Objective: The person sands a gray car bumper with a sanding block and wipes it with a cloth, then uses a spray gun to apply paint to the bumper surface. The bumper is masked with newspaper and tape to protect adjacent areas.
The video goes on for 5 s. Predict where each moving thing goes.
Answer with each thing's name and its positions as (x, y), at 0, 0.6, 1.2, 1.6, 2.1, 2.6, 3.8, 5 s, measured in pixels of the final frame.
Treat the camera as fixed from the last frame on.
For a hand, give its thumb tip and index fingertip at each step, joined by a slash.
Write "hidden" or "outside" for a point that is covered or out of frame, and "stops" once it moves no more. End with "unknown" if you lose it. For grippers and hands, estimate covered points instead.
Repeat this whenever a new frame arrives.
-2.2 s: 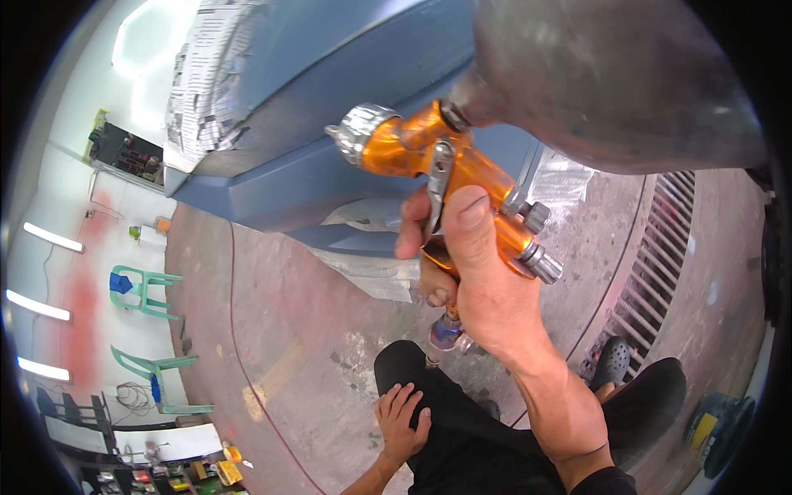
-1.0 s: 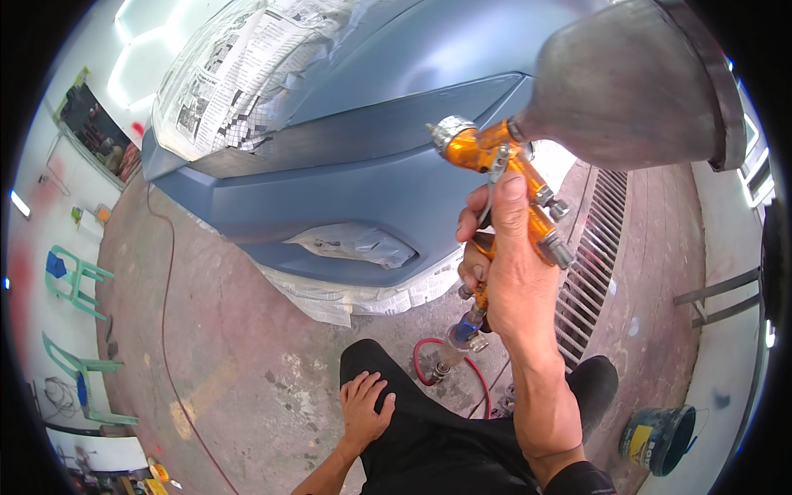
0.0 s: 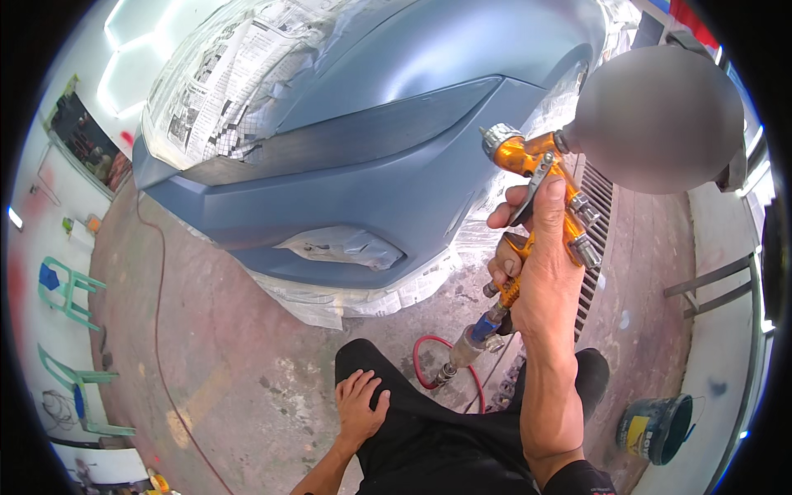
orange spray gun with gray paint cup: (548, 167) (441, 171) (568, 178) (595, 241) (629, 249) (740, 151) (524, 169) (630, 116)
left hand: (386, 394)/(379, 382) (388, 393)/(381, 380) (389, 396)/(382, 384) (403, 441)/(390, 414) outside/(428, 487) (254, 457)/(258, 447) (142, 373)/(153, 376) (151, 415)/(163, 415)
right hand: (558, 176)/(509, 199) (428, 193)/(407, 227) (572, 196)/(529, 211) (604, 250)/(566, 247) (629, 262)/(600, 276) (742, 157)/(713, 197) (388, 145)/(398, 261) (607, 89)/(580, 153)

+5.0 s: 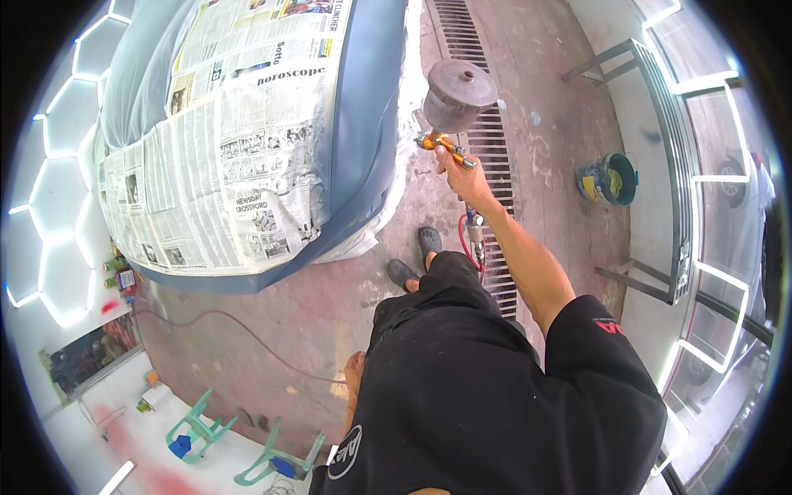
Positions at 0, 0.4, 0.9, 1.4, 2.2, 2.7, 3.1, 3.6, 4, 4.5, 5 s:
orange spray gun with gray paint cup: (448, 134) (451, 102) (451, 73) (442, 111) (448, 112) (441, 139) (394, 152) (374, 166) (387, 93) (420, 99) (441, 140)
left hand: (361, 351)/(360, 350) (366, 342)/(366, 342) (367, 345)/(367, 344) (369, 346)/(369, 346) (382, 354)/(382, 352) (381, 356)/(380, 355) (390, 368)/(392, 367) (384, 365)/(386, 362) (385, 364)/(387, 363) (382, 362)/(383, 361) (370, 359)/(370, 357)
right hand: (435, 151)/(435, 155) (442, 116)/(446, 138) (445, 82)/(445, 93) (438, 125)/(440, 138) (440, 133)/(446, 145) (428, 167)/(437, 176) (391, 176)/(405, 180) (370, 187)/(381, 186) (373, 120)/(384, 117) (404, 123)/(411, 125) (434, 159)/(435, 173)

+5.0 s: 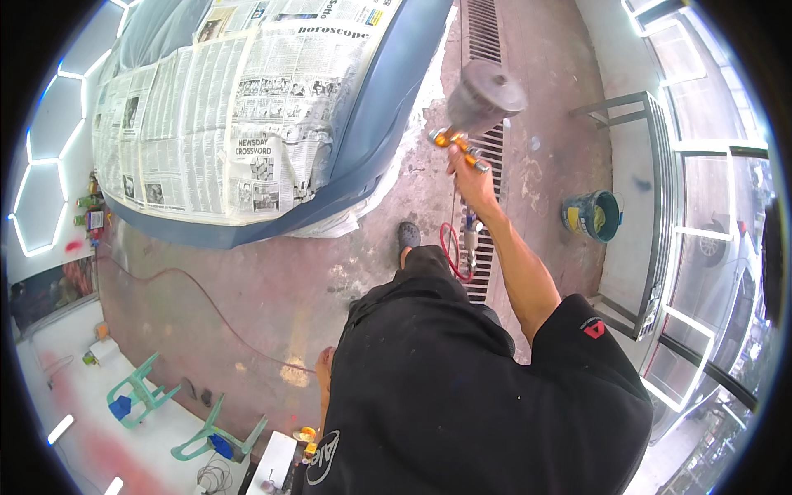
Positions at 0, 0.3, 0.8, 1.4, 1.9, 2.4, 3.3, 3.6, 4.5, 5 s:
orange spray gun with gray paint cup: (463, 134) (470, 147) (426, 224) (424, 300) (351, 301) (263, 306) (196, 373) (204, 383) (226, 383) (221, 385)
left hand: (332, 347)/(332, 346) (338, 344)/(337, 343) (348, 367)/(349, 365) (340, 402)/(345, 398) (332, 403)/(338, 401) (286, 408)/(293, 405) (318, 450)/(323, 450) (298, 453)/(302, 452) (272, 447)/(282, 446) (259, 436)/(267, 434)
right hand: (453, 149)/(448, 164) (452, 159)/(449, 165) (417, 241)/(417, 240) (424, 313)/(430, 314) (359, 320)/(364, 313) (282, 311)/(293, 308) (209, 374)/(205, 365) (213, 381)/(208, 374) (232, 377)/(228, 374) (229, 387)/(228, 381)

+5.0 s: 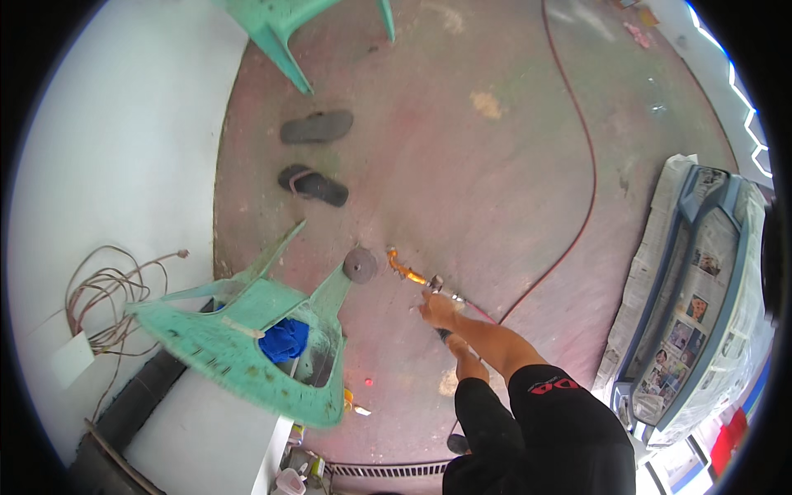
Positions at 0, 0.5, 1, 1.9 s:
left hand: (429, 459)/(428, 456) (415, 438)/(411, 430) (373, 437)/(367, 426) (456, 489)/(455, 474)
right hand: (421, 308)/(427, 294) (475, 395)/(480, 384) (452, 458)/(456, 444) outside

